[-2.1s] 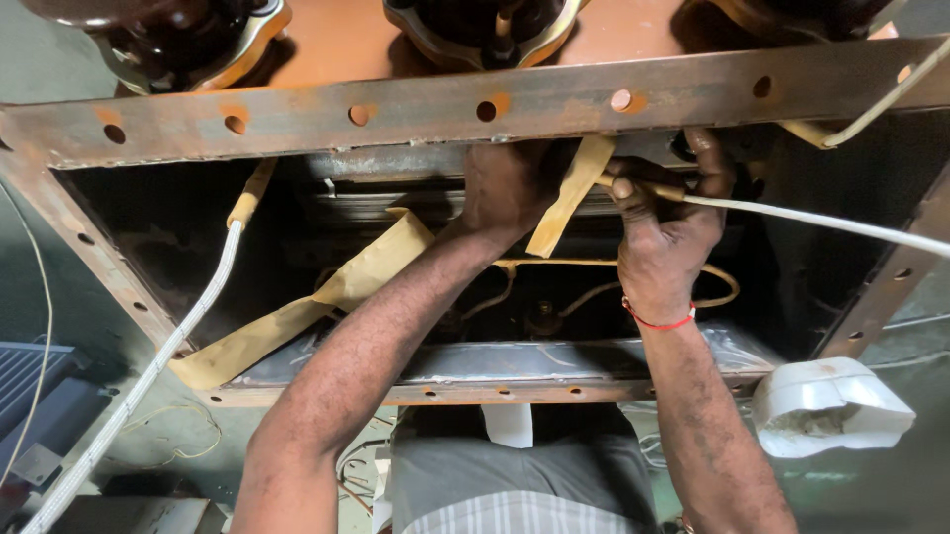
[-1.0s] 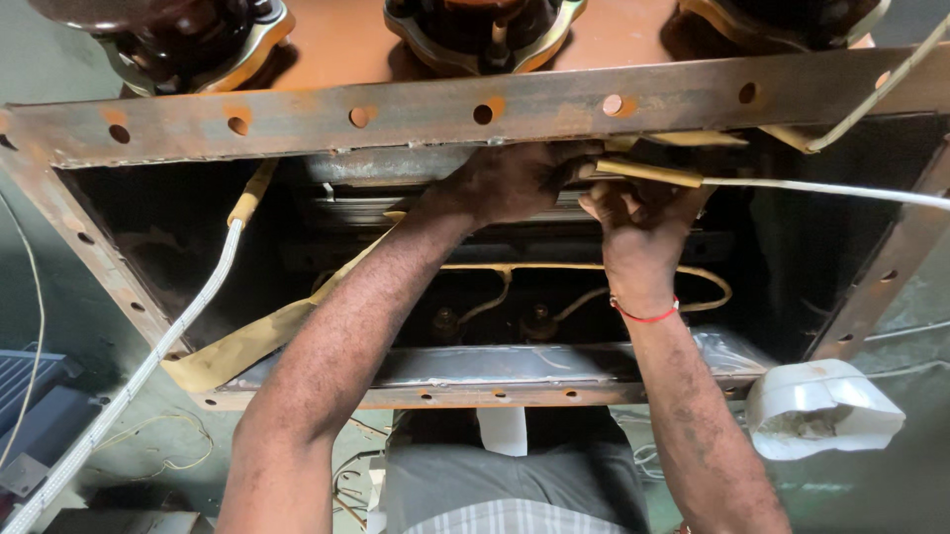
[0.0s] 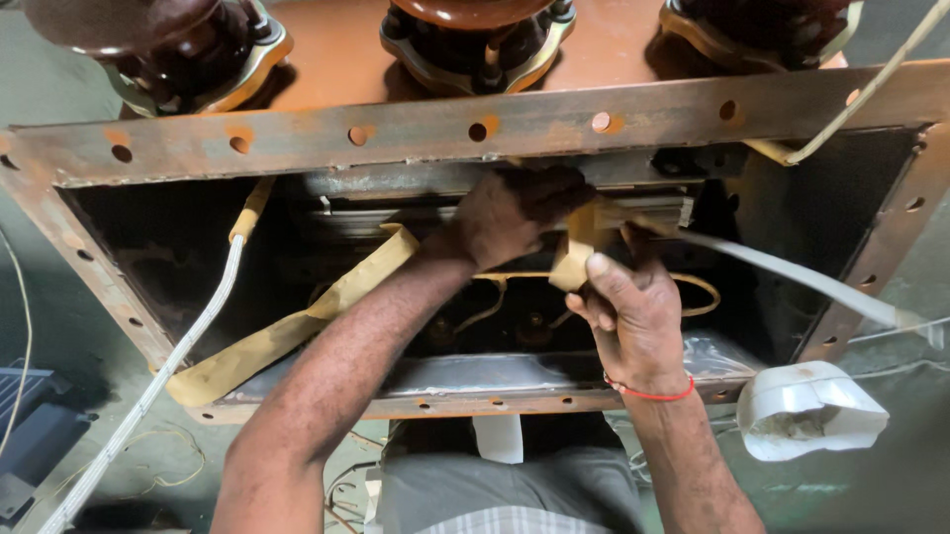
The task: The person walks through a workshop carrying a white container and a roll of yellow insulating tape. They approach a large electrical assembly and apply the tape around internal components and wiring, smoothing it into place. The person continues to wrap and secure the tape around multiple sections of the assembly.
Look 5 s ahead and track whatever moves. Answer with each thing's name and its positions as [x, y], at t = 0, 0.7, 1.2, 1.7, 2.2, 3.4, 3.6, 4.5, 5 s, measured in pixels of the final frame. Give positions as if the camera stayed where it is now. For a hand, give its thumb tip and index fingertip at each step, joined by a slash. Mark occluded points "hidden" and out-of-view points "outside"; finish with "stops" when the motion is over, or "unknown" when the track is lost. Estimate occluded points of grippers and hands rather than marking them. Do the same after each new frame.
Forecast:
short yellow insulating tape strip: [574, 246] [550, 252] [561, 226] [544, 240] [652, 161] [591, 185] [587, 184] [559, 235] [657, 159]
white cable with yellow taped sleeve: [720, 245] [716, 232] [718, 236] [735, 232] [701, 238] [728, 213] [729, 216] [715, 208] [704, 216]
left hand: [560, 228]/[590, 196] [556, 218]/[575, 181] [559, 191]/[572, 163] [574, 162]/[570, 164] [559, 166]/[552, 163] [554, 197]/[586, 179] [551, 210]/[588, 182] [561, 187]/[563, 165] [566, 179]/[562, 162]
right hand: [595, 265]/[612, 220] [625, 199]/[649, 180] [611, 209]/[659, 156] [621, 231]/[609, 193] [683, 246]/[692, 240] [588, 195]/[626, 175] [596, 210]/[611, 192] [587, 231]/[614, 194] [562, 205]/[644, 172]

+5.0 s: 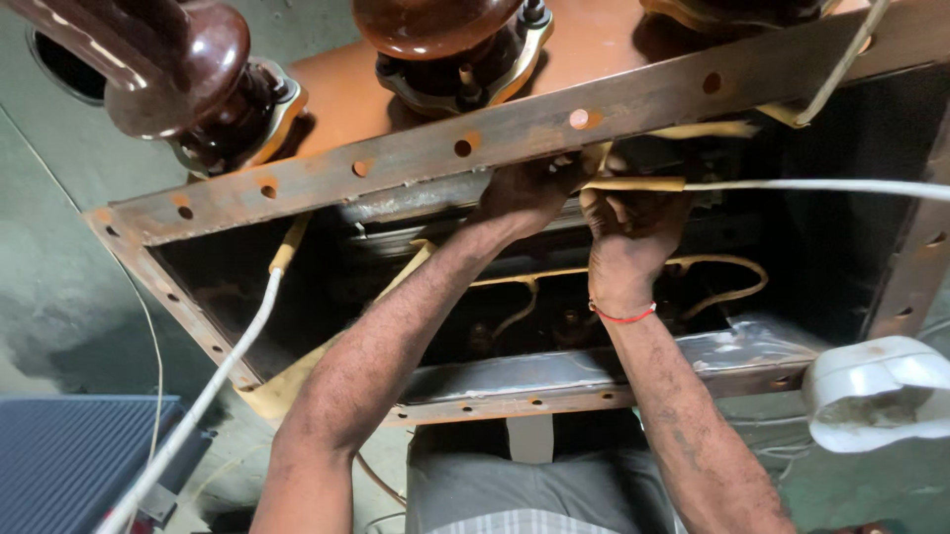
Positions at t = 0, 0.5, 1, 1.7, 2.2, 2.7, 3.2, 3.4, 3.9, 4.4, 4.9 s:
short yellow insulating tape strip: [683, 132] [656, 151] [693, 195] [601, 204] [624, 168] [607, 204] [591, 237] [592, 233] [577, 173] [582, 192] [584, 194]
white cable with yellow taped sleeve: [742, 184] [745, 172] [784, 202] [769, 192] [773, 173] [757, 182] [760, 191] [759, 201] [762, 180] [738, 191] [737, 199]
left hand: [589, 168]/[583, 152] [578, 164]/[583, 149] [589, 221]/[624, 177] [602, 199]/[596, 168] [612, 153]/[604, 155] [575, 174]/[596, 155] [573, 231]/[589, 176] [593, 210]/[595, 168] [580, 182]/[584, 170] [571, 172]/[574, 157] [589, 170]/[588, 161]
right hand: [586, 195]/[669, 148] [594, 177]/[689, 138] [640, 223]/[735, 202] [589, 241]/[693, 219] [593, 201]/[728, 170] [600, 189]/[712, 163] [606, 203]/[732, 157] [605, 192]/[720, 144] [593, 207]/[697, 158] [581, 200]/[666, 161] [585, 198]/[669, 160]

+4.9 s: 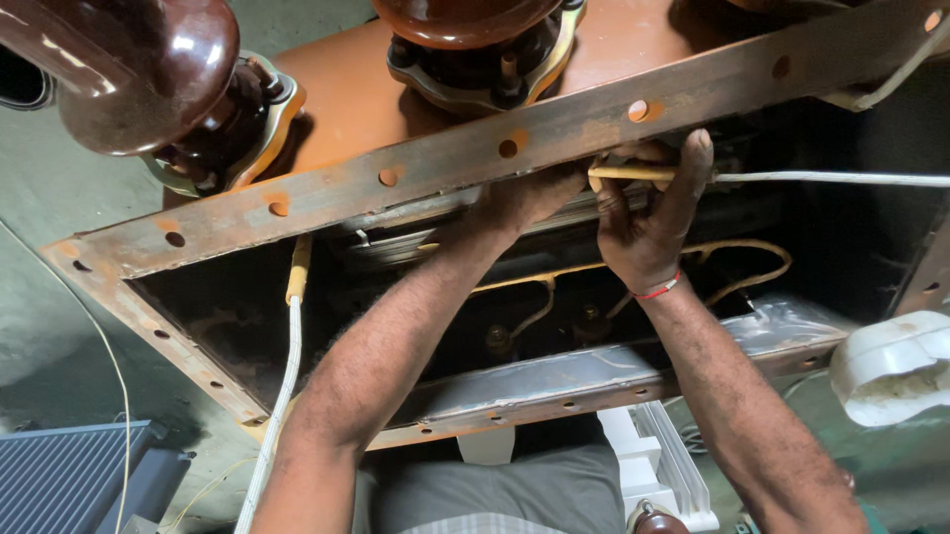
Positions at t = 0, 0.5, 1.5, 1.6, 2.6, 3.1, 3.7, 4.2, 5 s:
short yellow insulating tape strip: [597, 179] [594, 180] [583, 192] [588, 189] [592, 155] [592, 173] [584, 190] [596, 177] [598, 172]
white cable with yellow taped sleeve: [757, 177] [757, 181] [748, 162] [754, 162] [761, 175] [754, 188] [751, 202] [767, 187] [733, 184]
left hand: [597, 154]/[593, 144] [581, 165]/[576, 153] [584, 207]/[608, 143] [591, 193]/[617, 155] [575, 151]/[575, 145] [585, 160]/[574, 142] [566, 188]/[602, 152] [592, 154]/[611, 146] [588, 137]/[587, 134]
right hand: [601, 184]/[699, 141] [602, 197]/[702, 144] [609, 175]/[665, 115] [615, 175]/[662, 119] [601, 178]/[691, 131] [587, 177]/[685, 141] [596, 179]/[683, 137] [618, 224]/[614, 210] [583, 189]/[573, 192]

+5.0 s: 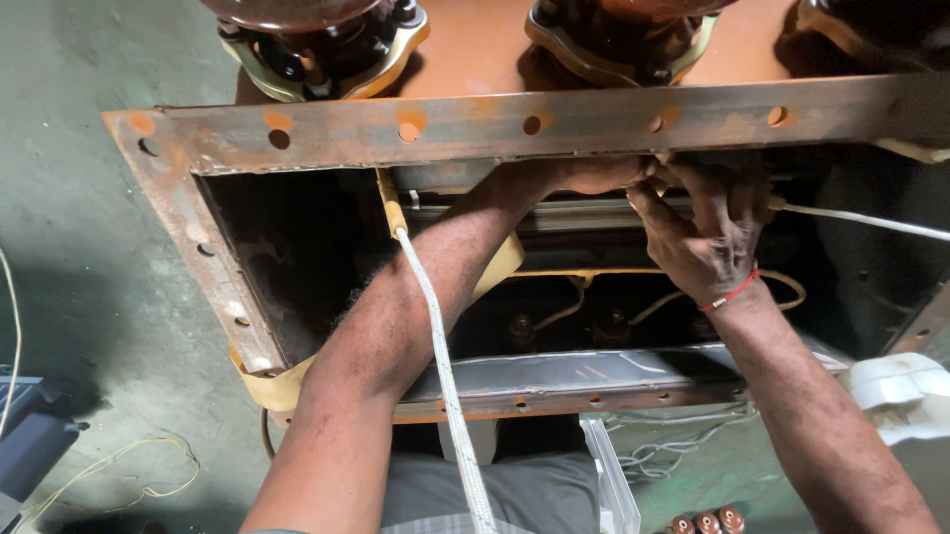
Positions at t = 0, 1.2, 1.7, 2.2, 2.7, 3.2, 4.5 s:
white plastic container: [900, 395] [900, 395] [900, 395] [900, 395] [900, 395] [900, 395] [860, 372]
short yellow insulating tape strip: [655, 185] [636, 180] hidden hidden hidden hidden hidden
white cable with yellow taped sleeve: [809, 211] [783, 248] [709, 218] [681, 198] [913, 317] outside outside
left hand: [649, 152]/[642, 151] [635, 179]/[635, 155] [642, 179]/[676, 119] [649, 191]/[670, 173] [612, 214]/[609, 196] [608, 196]/[613, 178] [534, 147]/[558, 99]
right hand: [642, 197]/[636, 198] [647, 180]/[661, 167] [660, 155]/[656, 176] [673, 175]/[679, 199] [665, 196]/[694, 212] [604, 334]/[608, 312] [778, 357]/[865, 340]

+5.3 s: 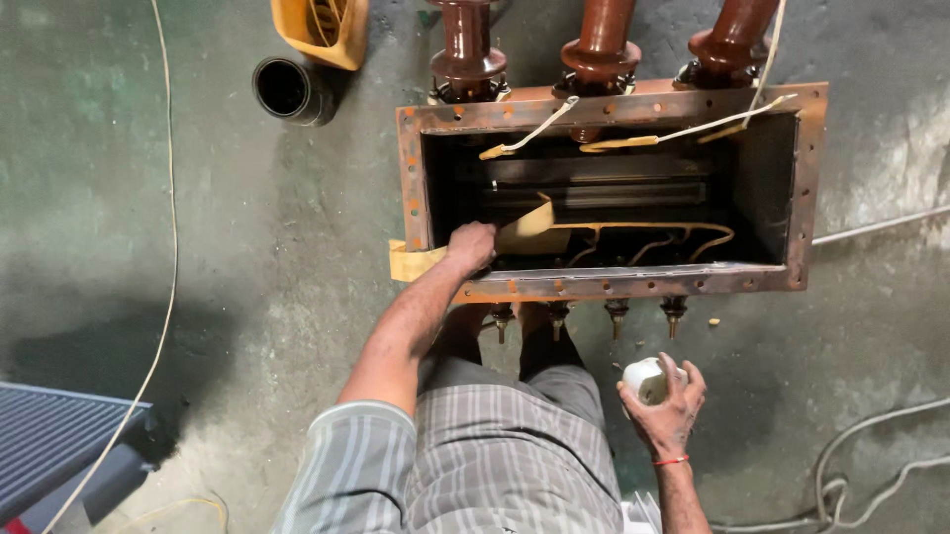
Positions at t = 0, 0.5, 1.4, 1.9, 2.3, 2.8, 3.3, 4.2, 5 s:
white plastic container: [647, 381] [669, 361] [353, 391] [169, 408] [46, 463] outside outside outside outside
long yellow insulating tape strip: [497, 240] [513, 252] [216, 409] outside outside outside outside outside outside
left hand: [496, 240]/[496, 233] [519, 244]/[508, 223] [300, 359]/[296, 342] outside/[138, 533] outside outside outside outside outside
right hand: [620, 386]/[662, 354] [645, 367]/[680, 332] [389, 318]/[356, 278] [194, 415]/[131, 399] [85, 462]/[24, 462] outside outside outside outside

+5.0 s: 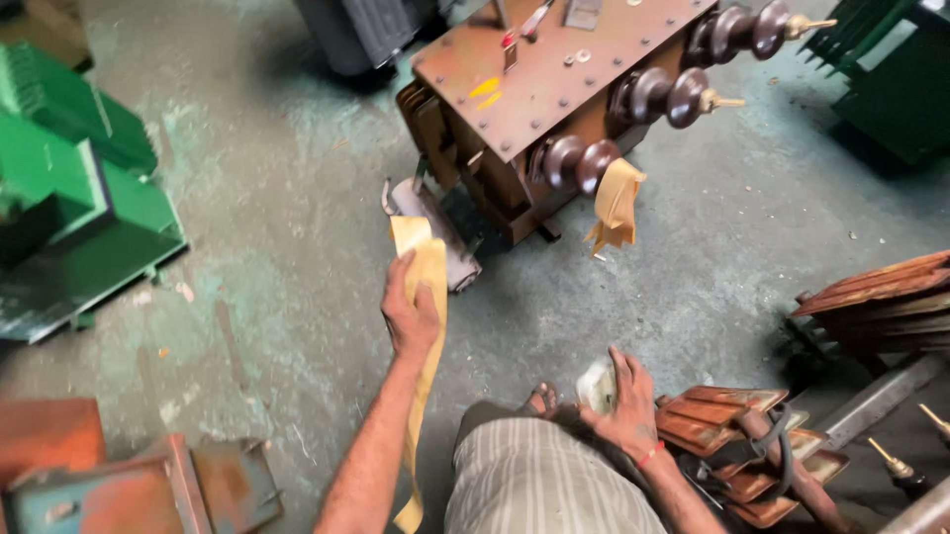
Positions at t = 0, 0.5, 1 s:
white plastic container: [598, 387] [593, 222] [535, 124]
long yellow insulating tape strip: [426, 304] [476, 62] [539, 31]
left hand: [421, 286]/[410, 254] outside outside
right hand: [582, 402]/[616, 346] [571, 243]/[617, 189] [524, 148]/[539, 95]

